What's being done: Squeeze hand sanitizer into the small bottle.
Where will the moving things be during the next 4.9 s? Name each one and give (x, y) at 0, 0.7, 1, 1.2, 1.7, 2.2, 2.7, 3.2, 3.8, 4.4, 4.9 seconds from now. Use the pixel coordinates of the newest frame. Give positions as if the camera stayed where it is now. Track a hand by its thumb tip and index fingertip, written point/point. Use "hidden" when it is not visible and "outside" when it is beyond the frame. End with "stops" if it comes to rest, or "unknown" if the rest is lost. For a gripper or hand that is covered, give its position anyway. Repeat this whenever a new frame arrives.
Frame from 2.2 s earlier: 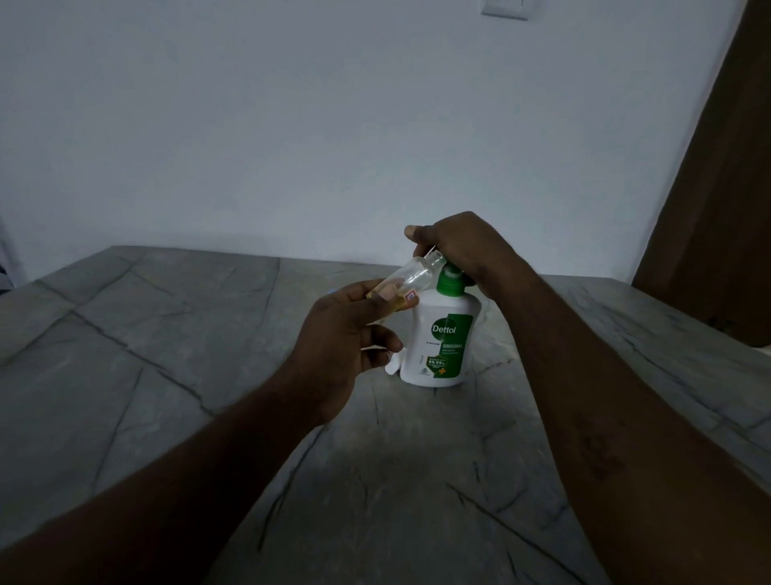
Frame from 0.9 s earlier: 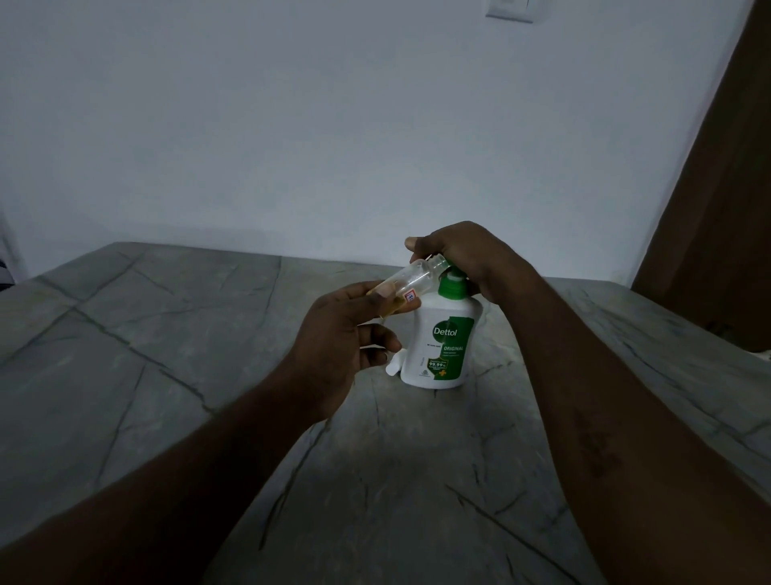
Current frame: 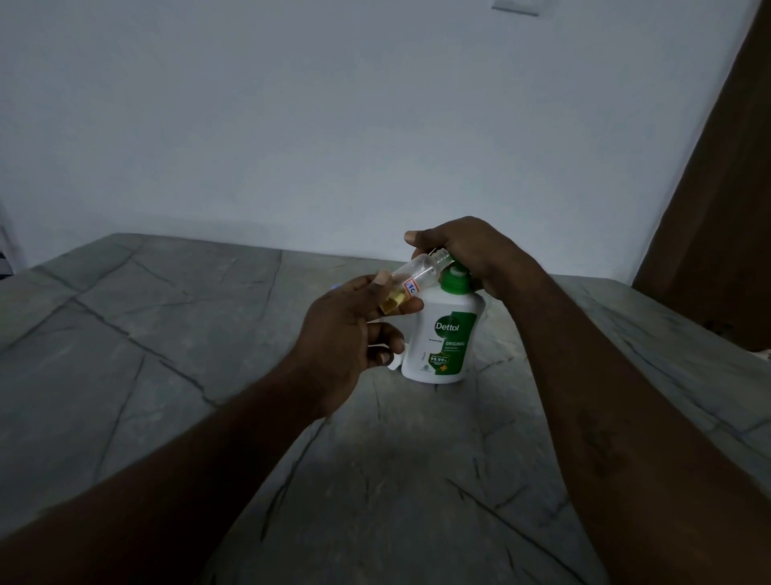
left hand: (383, 278)/(405, 282) (382, 276)/(405, 280) (380, 276)/(402, 279) (381, 275)/(406, 278) (382, 284)/(404, 283) (382, 282)/(405, 280) (384, 285)/(405, 284) (389, 286)/(409, 281) (384, 296)/(409, 281) (388, 289)/(407, 285) (383, 282)/(407, 279)
right hand: (405, 235)/(413, 259) (405, 230)/(414, 255) (406, 228)/(414, 254) (408, 218)/(418, 249) (401, 237)/(413, 258) (407, 224)/(418, 251) (404, 240)/(412, 258) (407, 227)/(416, 248) (402, 220)/(414, 252) (399, 239)/(412, 259) (406, 225)/(418, 251)

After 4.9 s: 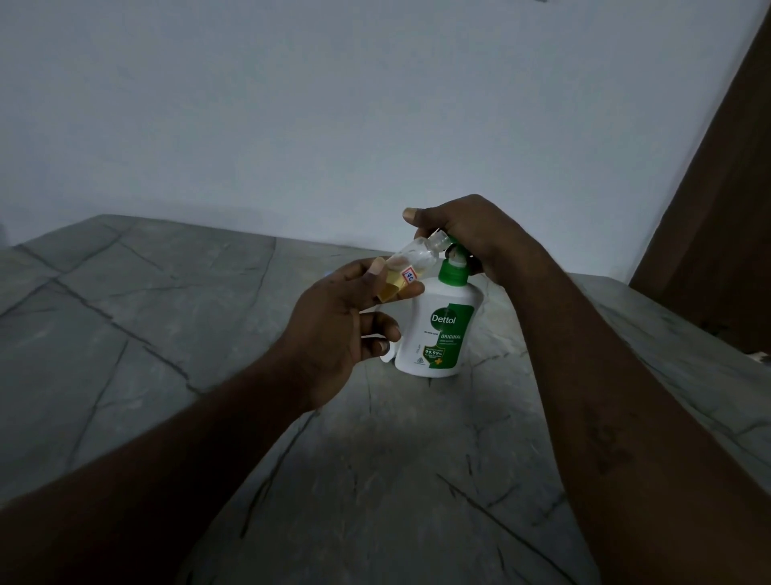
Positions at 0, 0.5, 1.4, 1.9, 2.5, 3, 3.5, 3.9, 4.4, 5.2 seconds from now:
left hand: (378, 270)/(403, 267) (386, 286)/(405, 277) (384, 280)/(404, 274) (394, 279)/(407, 272) (381, 281)/(400, 277) (381, 276)/(402, 273) (379, 277)/(400, 275) (390, 287)/(410, 271) (385, 296)/(410, 277) (397, 291)/(410, 274)
right hand: (404, 212)/(416, 240) (398, 233)/(411, 253) (401, 223)/(412, 248) (409, 204)/(417, 233) (410, 234)/(414, 247) (408, 206)/(416, 234) (405, 227)/(413, 248) (407, 210)/(415, 238) (406, 227)/(413, 249) (408, 209)/(417, 238)

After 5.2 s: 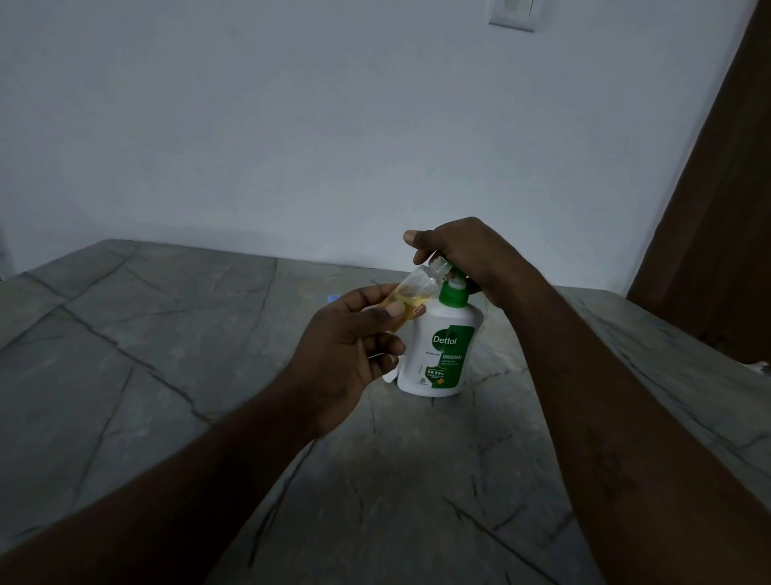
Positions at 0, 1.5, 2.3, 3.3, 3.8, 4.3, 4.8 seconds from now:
right hand: (407, 233)/(416, 260) (407, 259)/(410, 272) (404, 242)/(411, 266) (404, 243)/(410, 267) (406, 232)/(412, 260) (406, 238)/(411, 264) (400, 247)/(407, 271)

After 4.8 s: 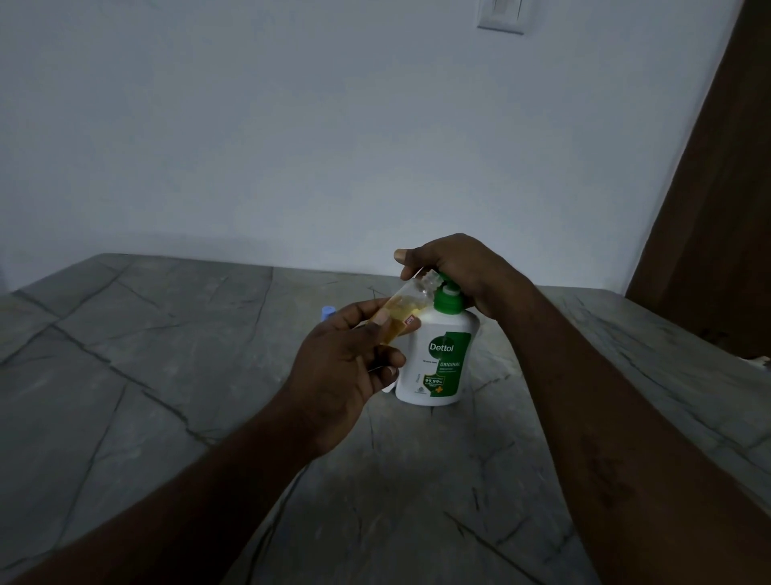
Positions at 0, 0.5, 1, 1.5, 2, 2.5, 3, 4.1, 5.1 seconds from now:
right hand: (394, 254)/(402, 279) (400, 239)/(406, 264) (397, 254)/(403, 276) (401, 242)/(407, 267) (402, 239)/(407, 265) (398, 246)/(406, 271) stops

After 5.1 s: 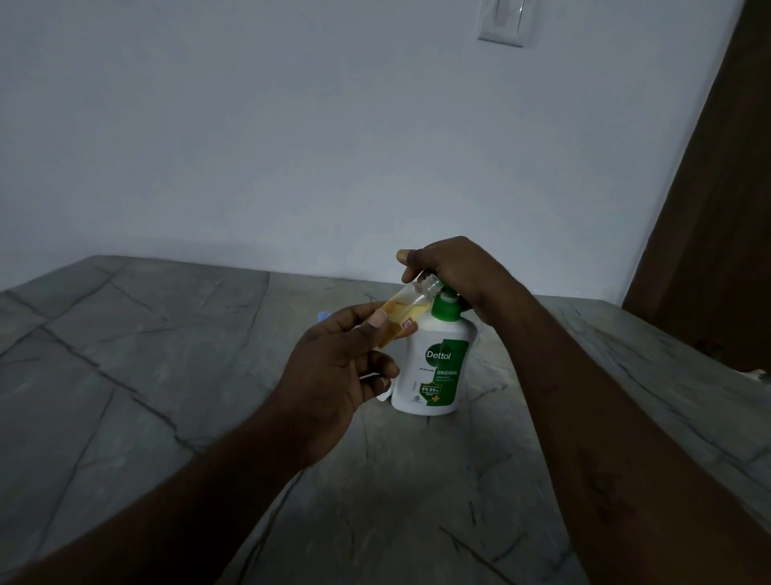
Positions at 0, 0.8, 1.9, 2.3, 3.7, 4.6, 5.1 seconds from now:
left hand: (382, 325)/(398, 313) (398, 340)/(398, 313) (390, 328)/(391, 306) stops
right hand: (398, 253)/(404, 282) (400, 249)/(407, 276) (400, 253)/(405, 273) (400, 243)/(408, 266) (397, 261)/(402, 283) (399, 251)/(405, 275) (393, 255)/(404, 283)

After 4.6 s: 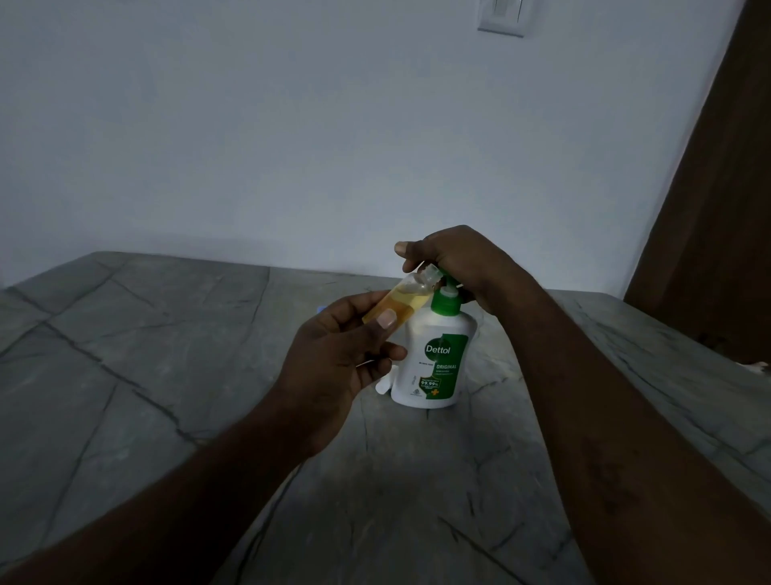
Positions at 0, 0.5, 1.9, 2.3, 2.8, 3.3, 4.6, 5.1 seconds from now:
right hand: (397, 245)/(404, 270) (391, 250)/(403, 277) (395, 248)/(402, 269) (396, 262)/(402, 277) (395, 257)/(401, 274) (392, 251)/(403, 276) stops

